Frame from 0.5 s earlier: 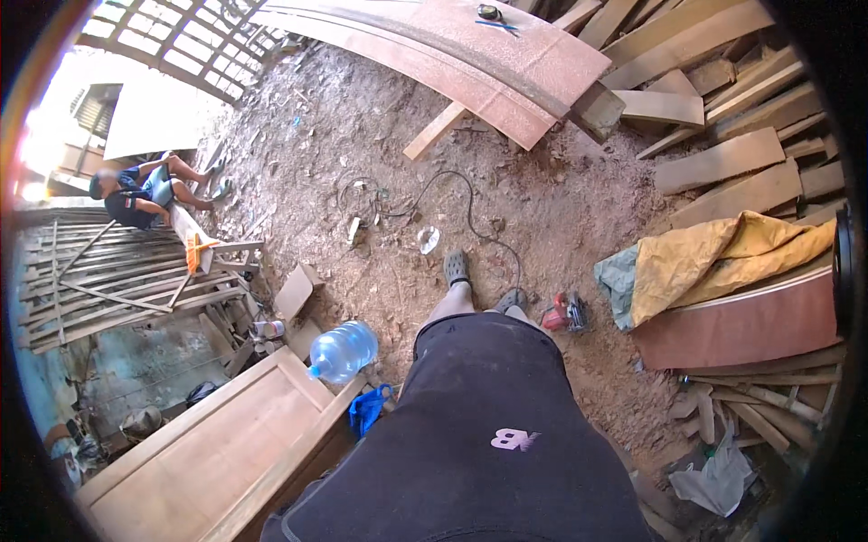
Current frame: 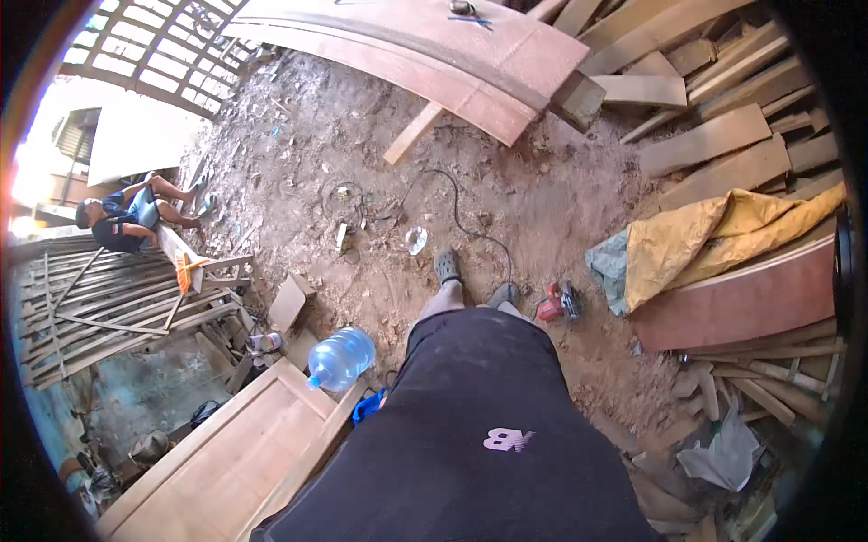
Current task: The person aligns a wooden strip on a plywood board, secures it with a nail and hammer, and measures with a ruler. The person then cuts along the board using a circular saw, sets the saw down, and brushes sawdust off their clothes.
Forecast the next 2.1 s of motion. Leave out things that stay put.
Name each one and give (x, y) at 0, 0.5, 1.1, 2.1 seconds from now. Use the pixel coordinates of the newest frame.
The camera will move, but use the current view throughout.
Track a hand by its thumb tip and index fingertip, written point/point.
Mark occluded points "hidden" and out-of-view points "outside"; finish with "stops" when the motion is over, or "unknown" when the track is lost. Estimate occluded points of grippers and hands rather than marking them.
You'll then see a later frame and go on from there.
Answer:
left hand: (390, 383)/(392, 377) (400, 379)/(405, 373) (396, 394)/(406, 394) (347, 354)/(358, 367)
right hand: (565, 394)/(565, 396) (552, 349)/(559, 353) (556, 361)/(558, 369) (532, 354)/(539, 370)

